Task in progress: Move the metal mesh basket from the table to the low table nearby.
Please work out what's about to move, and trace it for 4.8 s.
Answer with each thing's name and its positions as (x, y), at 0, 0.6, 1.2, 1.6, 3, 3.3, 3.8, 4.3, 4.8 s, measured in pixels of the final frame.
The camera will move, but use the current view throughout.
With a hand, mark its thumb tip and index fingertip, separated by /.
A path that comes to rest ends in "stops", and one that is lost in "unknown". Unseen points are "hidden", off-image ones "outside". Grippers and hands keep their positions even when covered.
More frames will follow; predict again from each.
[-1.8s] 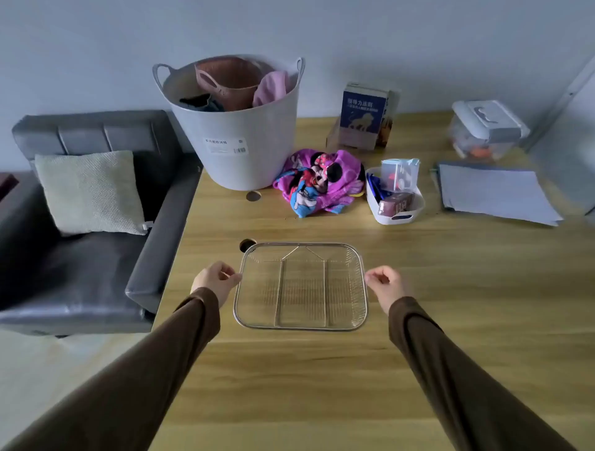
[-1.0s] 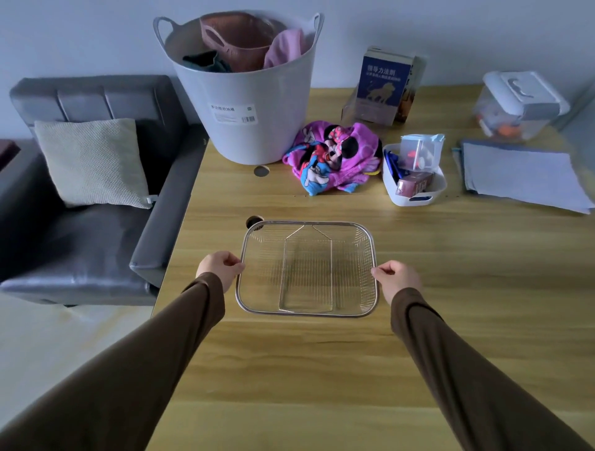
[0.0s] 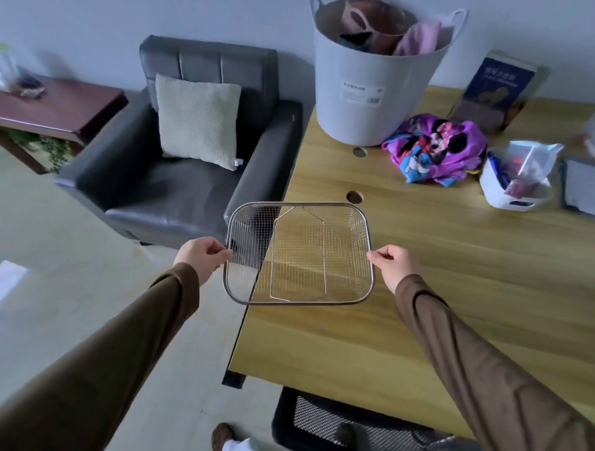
metal mesh basket: (298, 253) (178, 262) (121, 222) (72, 196) outside outside outside (15, 72) (58, 82)
left hand: (231, 251)/(224, 260) (107, 267)/(101, 279) (54, 230)/(49, 240) (10, 203)/(0, 211) outside outside outside outside (50, 70)/(51, 74)
right hand: (366, 254)/(372, 262) (248, 253)/(253, 262) (186, 214)/(191, 221) (135, 188)/(140, 194) (24, 110)/(28, 115) (23, 96)/(28, 101) (23, 78)/(28, 84) (40, 85)/(40, 88) (68, 94)/(65, 96)

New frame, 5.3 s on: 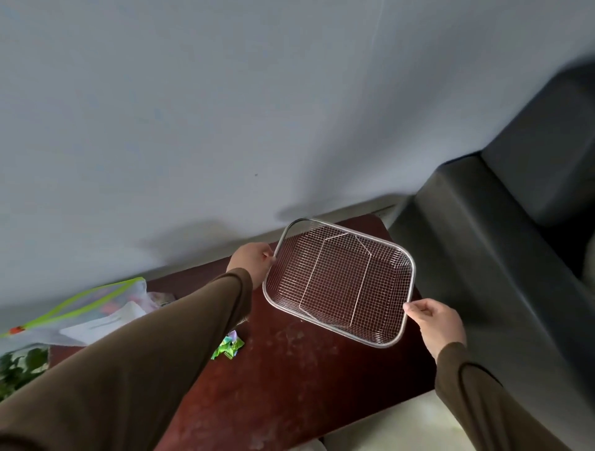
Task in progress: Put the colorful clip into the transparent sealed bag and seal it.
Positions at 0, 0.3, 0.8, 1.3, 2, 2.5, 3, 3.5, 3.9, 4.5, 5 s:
clear bag with green zipper: (93, 314) (93, 314) (93, 314) (93, 314) (93, 314) (93, 314) (134, 294) (124, 302) (116, 308) (109, 318) (109, 318)
larger bunch of colorful clips: (229, 345) (229, 345) (229, 345) (215, 343) (231, 322) (121, 331) (89, 308) (115, 313) (97, 314) (111, 304) (111, 304)
left hand: (273, 258)/(272, 259) (250, 267)/(250, 266) (169, 355)/(173, 353) (171, 385)/(174, 382) (152, 380)/(159, 381) (33, 316)/(35, 314) (57, 298)/(60, 309) (62, 300)/(66, 307) (59, 306)/(64, 309) (80, 371)/(74, 366) (167, 391)/(166, 400)
right hand: (404, 304)/(405, 314) (381, 297)/(388, 295) (210, 367)/(216, 317) (212, 354)/(215, 325) (222, 323)/(226, 328) (93, 309)/(86, 325) (57, 288)/(46, 303) (94, 300)/(94, 303) (70, 287)/(74, 305) (189, 319)/(192, 313) (173, 366)/(191, 330)

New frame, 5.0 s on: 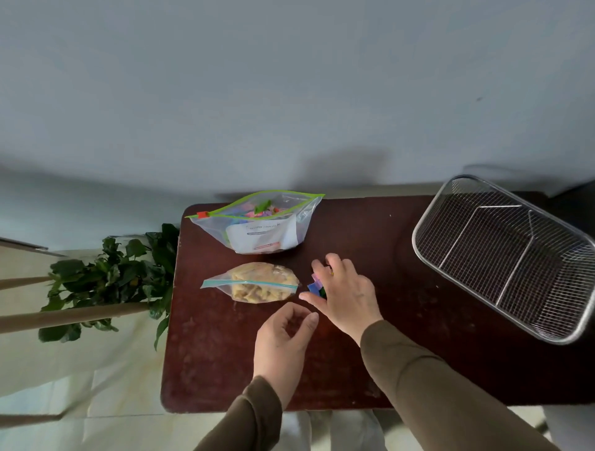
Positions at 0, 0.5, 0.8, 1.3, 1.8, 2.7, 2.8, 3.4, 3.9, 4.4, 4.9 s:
clear bag with green zipper: (260, 224) (260, 224) (260, 224) (252, 221) (265, 213) (274, 211) (278, 213) (243, 229) (261, 226) (263, 225) (384, 194)
smaller bunch of colorful clips: (317, 287) (324, 274) (330, 263) (265, 208) (257, 211) hidden hidden hidden hidden hidden hidden
left hand: (315, 312)/(313, 321) (317, 311)/(317, 320) (303, 286)/(304, 293) (238, 202)/(232, 199) (239, 192)/(239, 201) (194, 226)/(193, 211) (194, 220)/(197, 211) (197, 216)/(199, 217) (200, 214)/(201, 216) (208, 215)/(209, 212) (327, 149)/(332, 148)
right hand: (303, 291)/(318, 261) (311, 286)/(322, 287) (322, 243)/(314, 259) (275, 189)/(264, 187) (265, 195)/(261, 198) (203, 215)/(202, 201) (201, 217)/(205, 205) (257, 202)/(259, 206) (322, 196)/(323, 195) (320, 201)/(321, 197) (493, 177)/(492, 178)

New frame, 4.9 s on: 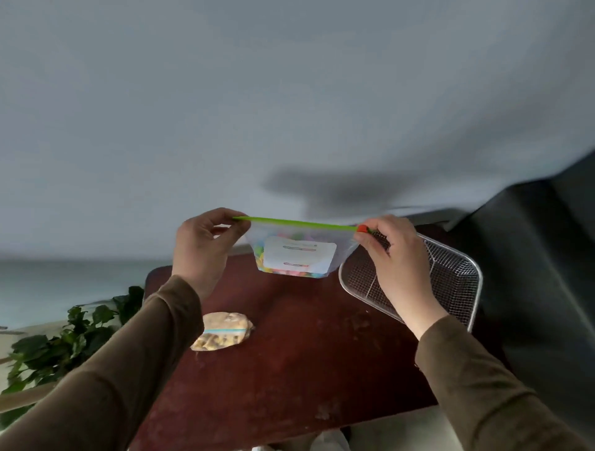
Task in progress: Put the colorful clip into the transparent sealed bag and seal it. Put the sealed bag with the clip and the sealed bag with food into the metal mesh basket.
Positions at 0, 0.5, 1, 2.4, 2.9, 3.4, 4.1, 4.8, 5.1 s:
metal mesh basket: (430, 282) (430, 282) (430, 282) (430, 282) (430, 282) (430, 282) (430, 282) (402, 279) (359, 278)
clear bag with green zipper: (297, 248) (419, 253) stops
small blue-zip bag of food: (222, 332) hidden hidden (223, 332) (291, 292) (401, 289) (397, 296) stops
left hand: (246, 224)/(248, 224) (382, 217)/(386, 219) (384, 220)/(383, 212) (182, 331)/(184, 335) (259, 282)/(261, 287) (387, 267)/(391, 270) (374, 261)/(368, 253) (344, 254)/(344, 252) (296, 270)/(298, 267)
right hand: (358, 233)/(361, 231) (490, 253)/(488, 251) (472, 258)/(476, 245) (239, 323)/(239, 324) (324, 286)/(324, 286) (453, 294)/(450, 292) (481, 301)/(480, 296) (471, 306)/(469, 306) (427, 288)/(425, 288)

